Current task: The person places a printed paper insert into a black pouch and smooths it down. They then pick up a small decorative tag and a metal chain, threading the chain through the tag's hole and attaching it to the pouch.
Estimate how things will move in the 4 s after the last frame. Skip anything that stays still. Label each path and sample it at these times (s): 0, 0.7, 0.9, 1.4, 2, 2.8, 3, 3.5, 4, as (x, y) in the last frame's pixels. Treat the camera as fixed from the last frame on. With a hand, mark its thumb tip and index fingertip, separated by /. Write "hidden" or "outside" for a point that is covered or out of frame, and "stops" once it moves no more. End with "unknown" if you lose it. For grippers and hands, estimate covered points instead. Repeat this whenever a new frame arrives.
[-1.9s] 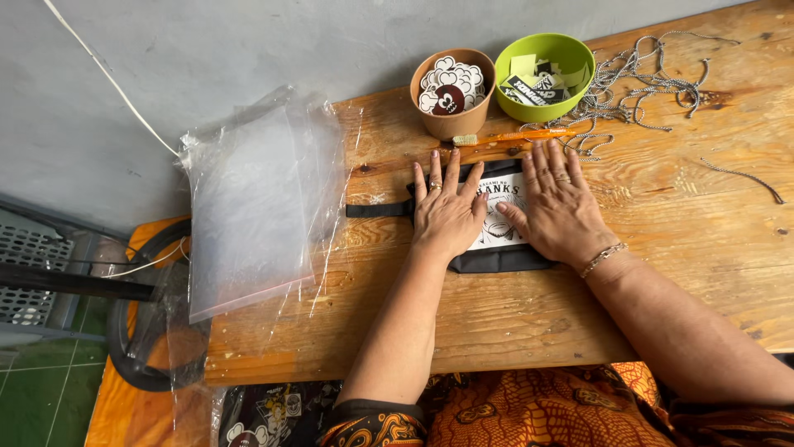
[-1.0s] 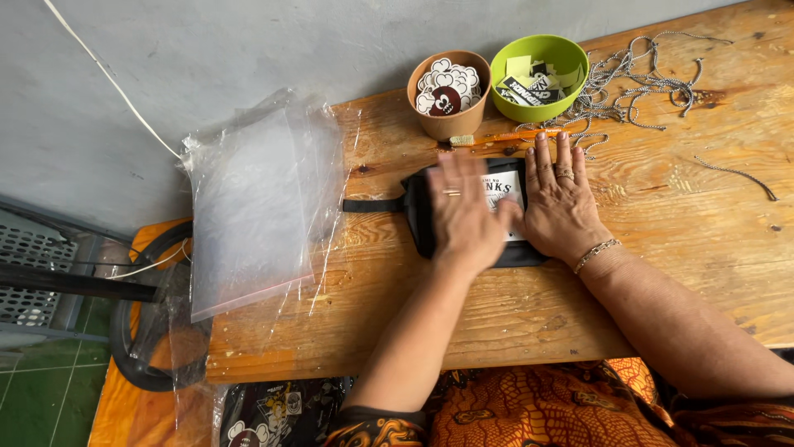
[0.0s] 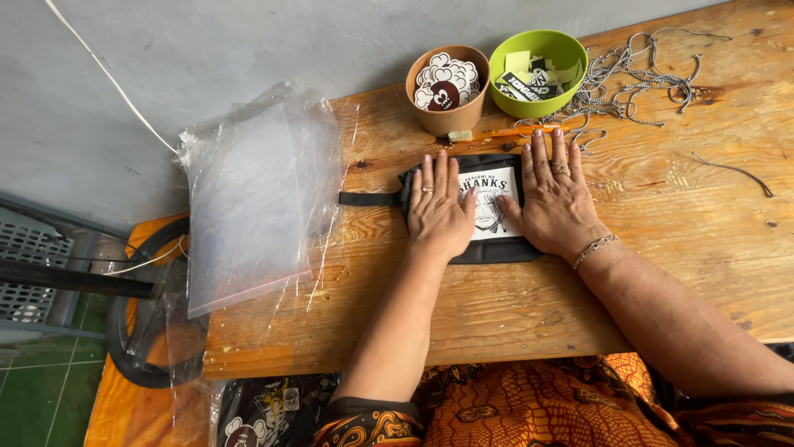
left hand: (475, 185)/(449, 161) (441, 178)/(401, 153) (487, 181)/(464, 150) (476, 190)/(463, 158) (478, 194)/(461, 161) (476, 189)/(459, 159) (475, 190)/(460, 158) (478, 196)/(462, 159) (480, 187)/(462, 158)
right hand: (499, 196)/(526, 146) (496, 195)/(523, 145) (494, 198)/(522, 145) (454, 226)/(470, 168) (450, 227)/(472, 171) (493, 184)/(531, 138) (438, 236)/(461, 181) (446, 223)/(469, 172) (500, 180)/(503, 142)

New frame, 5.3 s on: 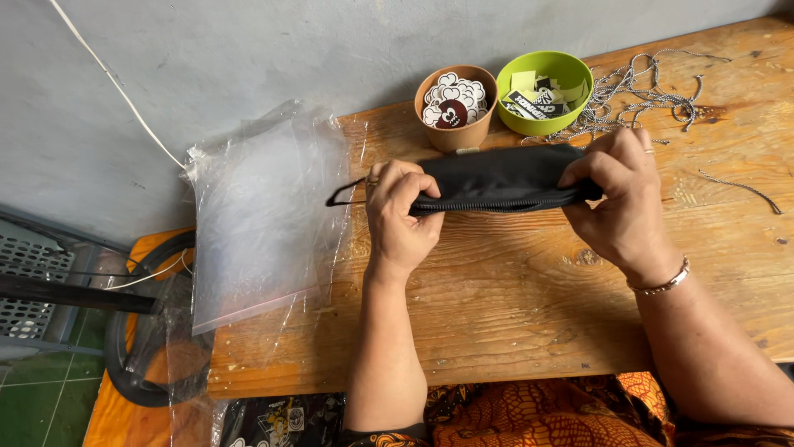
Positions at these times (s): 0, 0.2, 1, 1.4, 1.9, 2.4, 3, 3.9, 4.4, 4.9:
black pouch with white printed picture: (499, 181) (497, 208) (505, 225) stops
left hand: (428, 198)/(434, 196) (439, 247)/(446, 239) (477, 211)/(465, 181) (477, 224)/(467, 181) (482, 215)/(471, 181) (542, 198)/(514, 175) (478, 215)/(444, 188) (467, 257)/(449, 236) (431, 203)/(436, 184) (458, 216)/(449, 191)
right hand: (572, 180)/(564, 182) (548, 267)/(553, 231) (493, 226)/(526, 180) (453, 249)/(470, 199) (449, 246)/(469, 196) (503, 231)/(514, 177) (487, 222)/(514, 172) (485, 223)/(511, 169) (472, 224)/(499, 165) (461, 291)/(469, 226)

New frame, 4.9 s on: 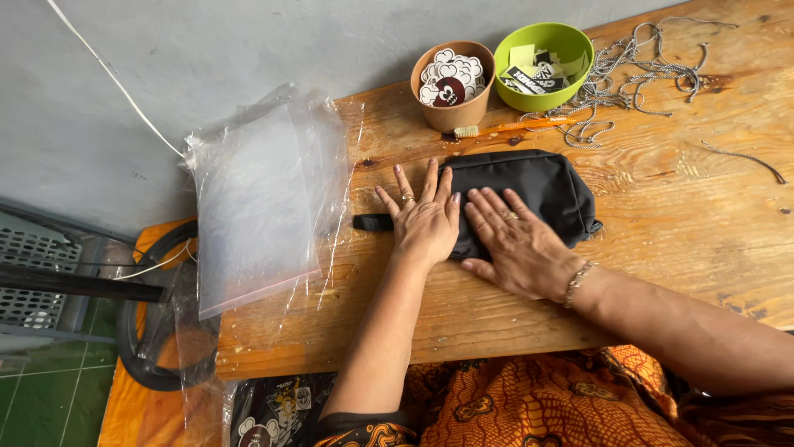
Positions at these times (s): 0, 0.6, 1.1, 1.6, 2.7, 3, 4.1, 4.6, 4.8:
black pouch with white printed picture: (506, 204) (506, 204) (506, 204) (506, 204) (506, 204) (506, 204) (497, 190) (489, 174) (491, 171)
left hand: (456, 196)/(447, 171) (462, 207)/(443, 172) (466, 204)/(448, 171) (465, 207)/(455, 176) (463, 210)/(455, 175) (463, 210)/(454, 177) (465, 257)/(459, 198) (431, 202)/(422, 180) (420, 194)/(419, 174)
right hand: (460, 270)/(467, 206) (439, 275)/(463, 211) (494, 221)/(527, 170) (514, 203)/(533, 161) (496, 204)/(522, 156) (482, 219)/(497, 171) (555, 236)/(539, 187) (555, 207)/(547, 150) (563, 167)/(564, 138)

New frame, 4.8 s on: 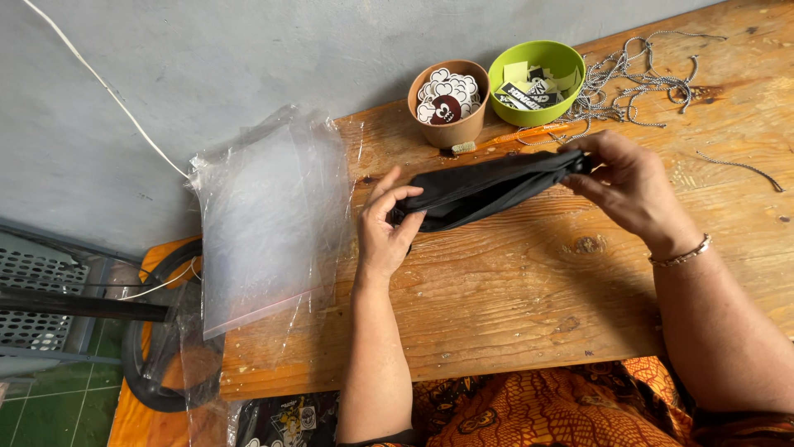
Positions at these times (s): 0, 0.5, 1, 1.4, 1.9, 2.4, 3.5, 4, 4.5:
black pouch with white printed picture: (489, 189) (498, 199) (493, 237) (504, 242) (487, 229) (489, 230) (485, 235) stops
left hand: (421, 211)/(419, 191) (425, 232)/(420, 184) (430, 201)/(426, 204) (451, 197)/(446, 183) (428, 205)/(420, 184) (423, 199)/(424, 193) (513, 212)/(494, 176) (503, 222)/(489, 182) (508, 214)/(499, 179)
right hand: (562, 180)/(562, 152) (584, 156)/(584, 142) (554, 186)/(551, 175) (451, 286)/(452, 232) (542, 195)/(559, 145) (542, 191)/(556, 175) (487, 227)/(501, 183) (518, 207)/(522, 170) (521, 197)/(522, 169)

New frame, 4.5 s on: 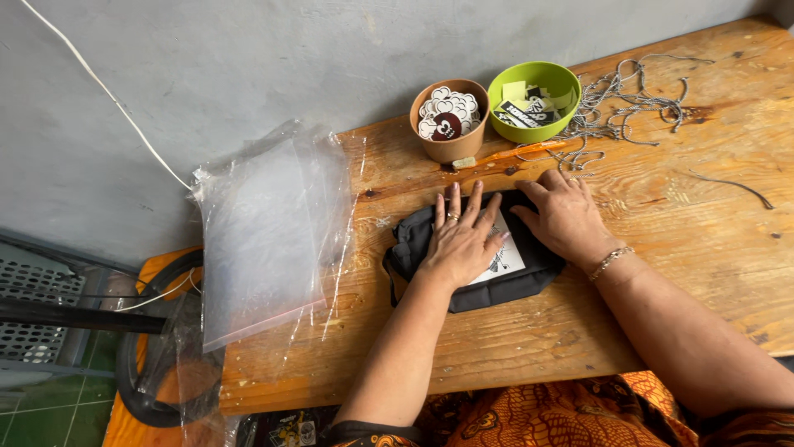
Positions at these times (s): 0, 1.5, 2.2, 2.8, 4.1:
black pouch with white printed picture: (479, 251) (456, 251) stops
maroon skull-and-crossbones tag: (447, 125) (452, 113) (502, 205) (495, 227) (490, 232)
left hand: (506, 229)/(497, 194) (506, 233)/(496, 193) (468, 194)/(481, 197) (486, 207)/(487, 206) (486, 220)/(490, 216)
right hand: (519, 211)/(520, 184) (456, 95)/(466, 90) (506, 182)/(505, 181) (522, 192)/(532, 207) (568, 169)/(574, 143)

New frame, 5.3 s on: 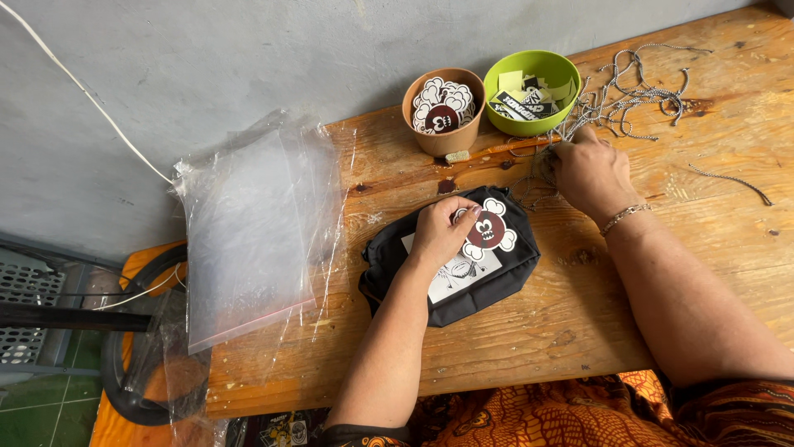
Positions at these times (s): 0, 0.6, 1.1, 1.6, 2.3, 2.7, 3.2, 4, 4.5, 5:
maroon skull-and-crossbones tag: (486, 230) (487, 230) (487, 230) (485, 230) (495, 231) (490, 224) (482, 215) (475, 210) stops
tangled bunch of silvery chains: (605, 109) (593, 124) (583, 128) (576, 132) stops
single thin silvery chain: hidden hidden hidden (517, 183) (506, 191) (501, 191) (484, 198) stops
left hand: (478, 213)/(481, 209) (478, 211)/(479, 213) (476, 213)/(479, 209) (478, 211)/(480, 208) (485, 212)/(485, 208) (481, 207)/(480, 201) (475, 202)/(476, 193) (478, 203)/(472, 193) (473, 200)/(470, 191) (471, 198)/(473, 192)
right hand: (563, 161)/(559, 160) (587, 124)/(634, 90) (539, 165)/(543, 177) (523, 180)/(529, 177) (512, 200)/(507, 193) (507, 191)/(501, 201) (490, 207)/(487, 206) (494, 204)/(491, 198) stops

